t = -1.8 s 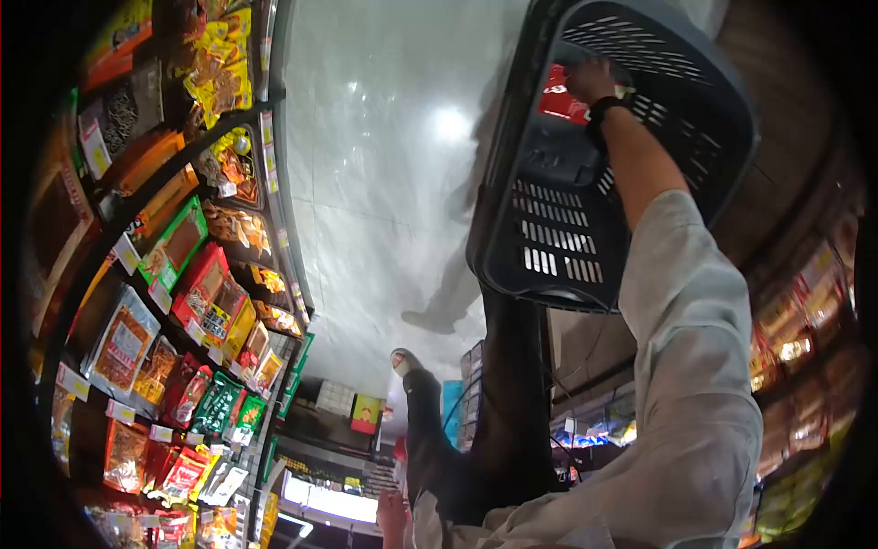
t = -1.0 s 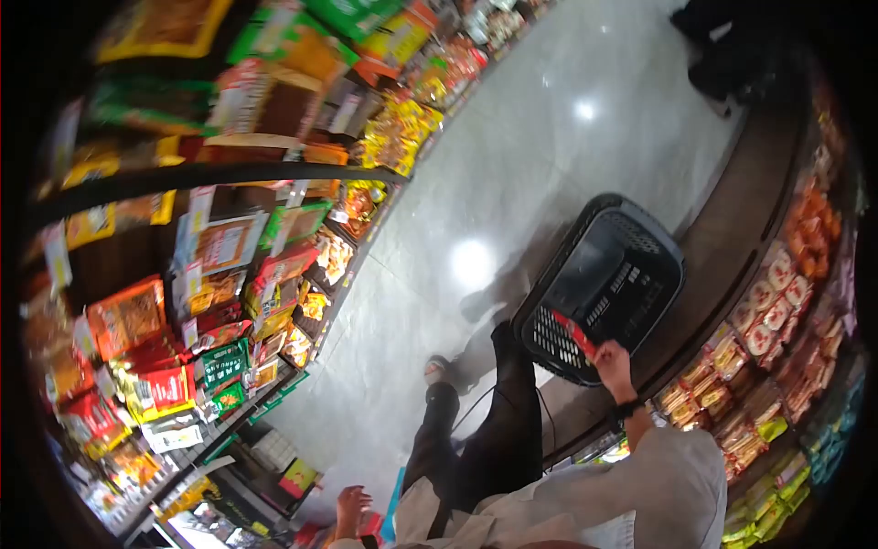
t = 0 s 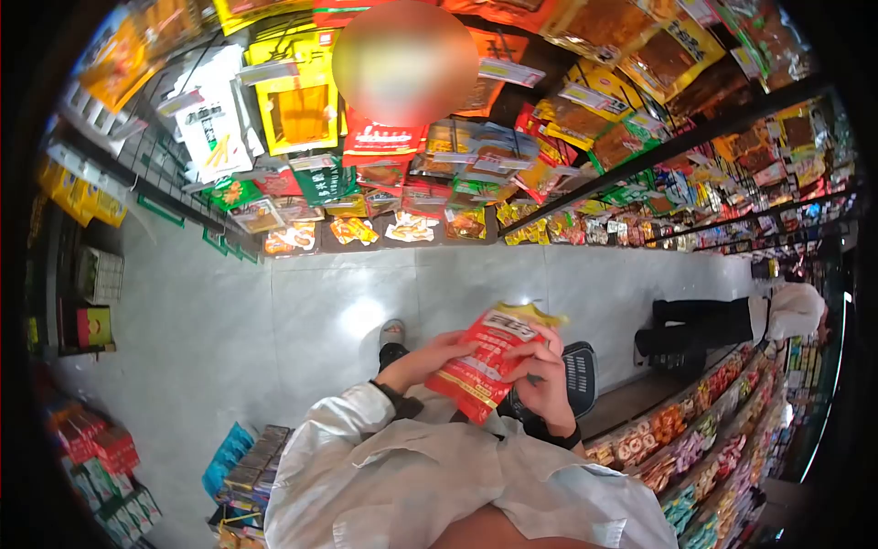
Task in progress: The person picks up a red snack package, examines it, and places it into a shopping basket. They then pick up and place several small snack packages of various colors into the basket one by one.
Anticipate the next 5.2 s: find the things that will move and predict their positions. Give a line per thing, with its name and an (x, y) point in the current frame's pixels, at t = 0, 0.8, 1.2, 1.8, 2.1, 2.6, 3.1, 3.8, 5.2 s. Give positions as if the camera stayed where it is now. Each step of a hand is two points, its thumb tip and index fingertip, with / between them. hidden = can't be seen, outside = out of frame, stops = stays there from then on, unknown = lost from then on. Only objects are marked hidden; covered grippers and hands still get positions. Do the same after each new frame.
red crown-topped snack package: (491, 360) (527, 410) (553, 419) (489, 421) (342, 427) (295, 425) (347, 395) (534, 344) (321, 379)
left hand: (476, 343)/(485, 339) (515, 432)/(512, 412) (545, 433)/(539, 421) (475, 441)/(469, 416) (340, 441)/(341, 420) (299, 435)/(297, 418) (336, 415)/(331, 393) (501, 394)/(498, 350) (299, 407)/(295, 381)
right hand: (518, 375)/(511, 376) (539, 427)/(535, 394) (550, 430)/(547, 413) (481, 433)/(477, 417) (350, 451)/(357, 433) (313, 450)/(312, 432) (376, 411)/(372, 392) (554, 346)/(547, 333) (338, 410)/(337, 385)

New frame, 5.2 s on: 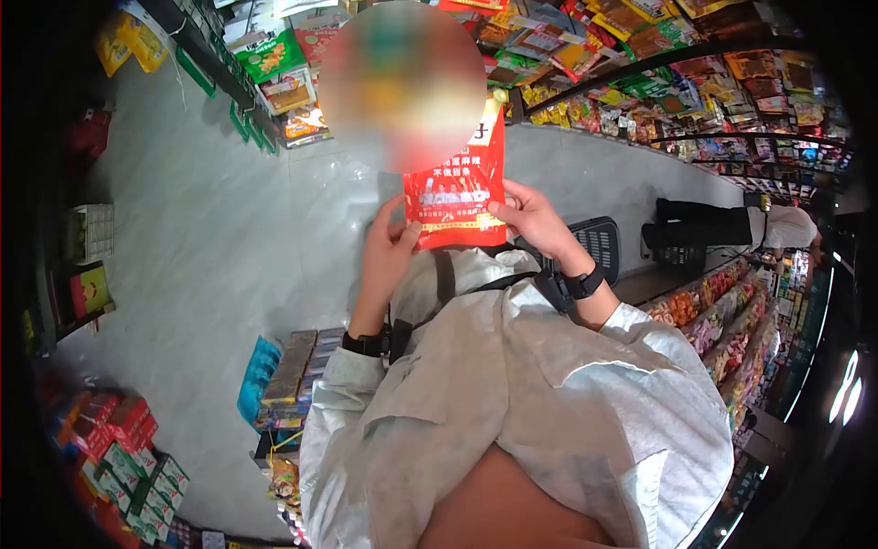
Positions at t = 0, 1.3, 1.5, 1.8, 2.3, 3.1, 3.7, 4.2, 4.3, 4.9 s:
red crown-topped snack package: (456, 178) (564, 69) (576, 85) (586, 86) (586, 71) (581, 69) (574, 72) (556, 49) (546, 44) (414, 76)
left hand: (417, 224)/(406, 197) (519, 58)/(493, 30) outside outside outside outside outside (513, 38)/(493, 17) (525, 55)/(510, 34) (410, 118)/(395, 109)
right hand: (488, 203)/(477, 182) (581, 87)/(573, 89) (588, 100)/(581, 100) (597, 106)/(590, 107) (597, 90)/(590, 92) (593, 88)/(590, 92) (593, 92)/(588, 96) (584, 66)/(573, 60) (575, 59)/(563, 52) (467, 85)/(466, 90)

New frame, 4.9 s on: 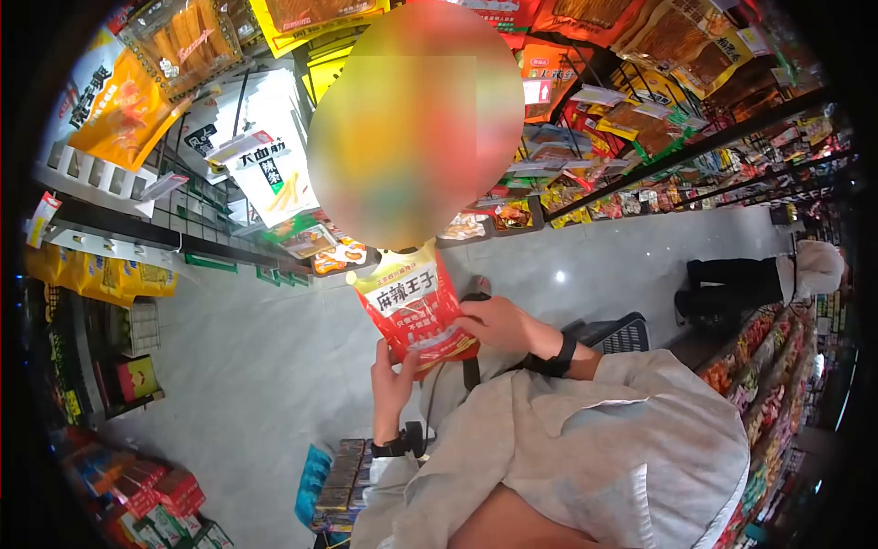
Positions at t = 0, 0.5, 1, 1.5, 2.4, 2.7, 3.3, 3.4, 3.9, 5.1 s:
red crown-topped snack package: (413, 307) (490, 252) (501, 236) (499, 277) (537, 353) (535, 353) (604, 296) (605, 292) (578, 240) (501, 136)
left hand: (416, 350)/(402, 337) (473, 297)/(461, 281) (536, 230)/(555, 237) (538, 265)/(557, 275) (505, 389)/(503, 379) (508, 389)/(503, 381) (591, 325)/(587, 325) (592, 317)/(586, 313) (580, 252)/(568, 212) (517, 136)/(502, 105)
right hand: (461, 323)/(462, 319) (531, 271)/(529, 269) (596, 276)/(589, 276) (590, 235)/(588, 240) (560, 345)/(550, 331) (559, 347)/(548, 338) (629, 279)/(618, 278) (629, 273)/(618, 272) (595, 226)/(584, 225) (516, 131)/(507, 134)

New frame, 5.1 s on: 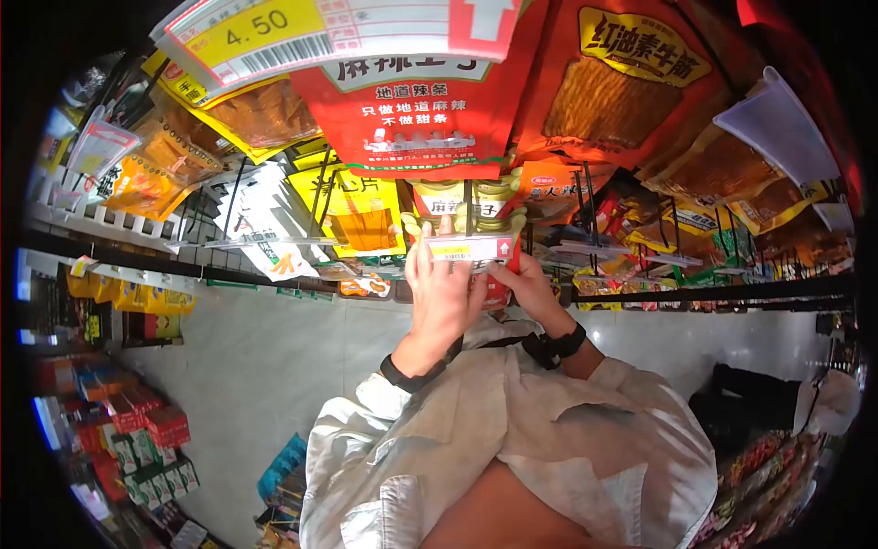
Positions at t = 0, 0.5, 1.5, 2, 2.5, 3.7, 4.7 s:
left hand: (481, 277)/(468, 244) (485, 258)/(479, 210) (467, 381)/(480, 358) (573, 494)/(587, 482) (571, 532)/(575, 533) (580, 515)/(582, 516) (562, 515)/(564, 516)
right hand: (491, 264)/(485, 262) (493, 252)/(487, 247) (521, 470)/(515, 470) (535, 494)/(531, 490) (451, 495)/(448, 491) (465, 463)/(465, 459) (464, 460)/(465, 455)

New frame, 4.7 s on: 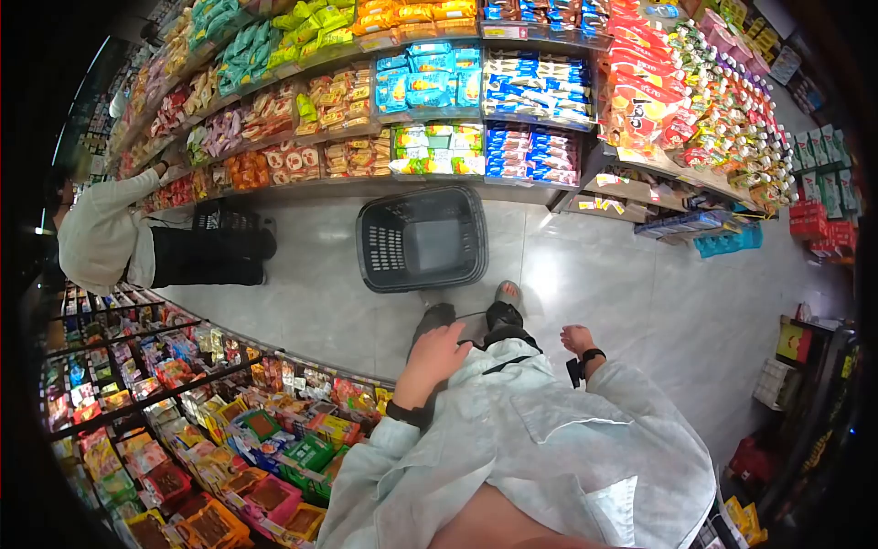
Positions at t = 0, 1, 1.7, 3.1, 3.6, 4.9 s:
small yellow and red snack packet: hidden hidden hidden (260, 194) (285, 228) (517, 242)
left hand: (469, 346)/(462, 326) (307, 345)/(304, 332) (291, 288)/(292, 282) (253, 204)/(268, 190) (280, 228)/(291, 216) (393, 233)/(401, 219)
right hand: (563, 326)/(560, 327) (469, 317)/(470, 319) (391, 207)/(395, 209) (258, 203)/(259, 194) (286, 239)/(292, 226) (443, 252)/(447, 247)

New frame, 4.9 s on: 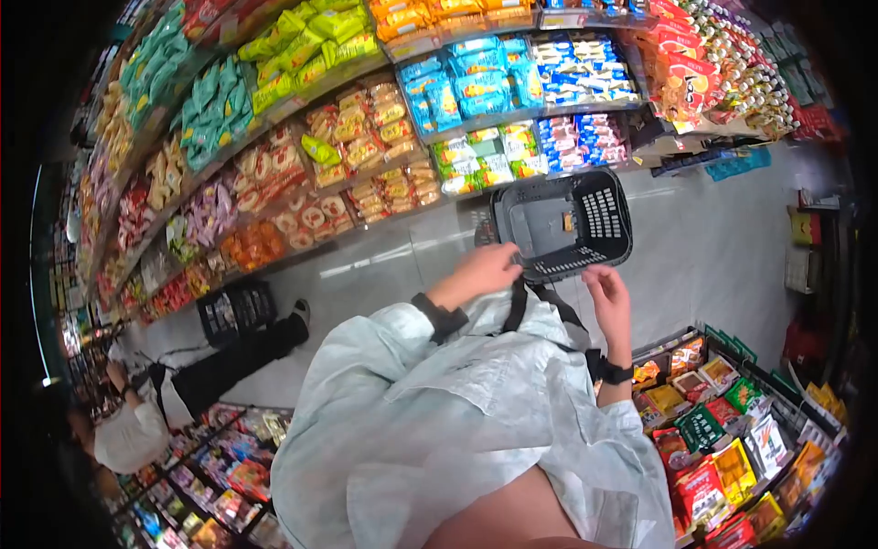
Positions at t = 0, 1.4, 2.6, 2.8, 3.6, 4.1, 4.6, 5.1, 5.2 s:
small teal snack packet: hidden hidden (220, 112) (223, 145) (338, 291) (502, 356) (559, 323) (580, 285) (589, 280)
left hand: (516, 271)/(514, 252) (350, 337)/(350, 326) (257, 239)/(261, 226) (248, 240)/(255, 226) (325, 288)/(339, 270) (484, 363)/(490, 350) (565, 311)/(549, 300) (573, 256)/(544, 270) (574, 258)/(555, 277)
right hand: (590, 278)/(589, 271) (388, 313)/(388, 304) (224, 128)/(227, 118) (226, 160)/(229, 148) (338, 306)/(358, 293) (521, 355)/(524, 356) (565, 336)/(555, 336) (589, 309)/(599, 292) (600, 310)/(615, 287)

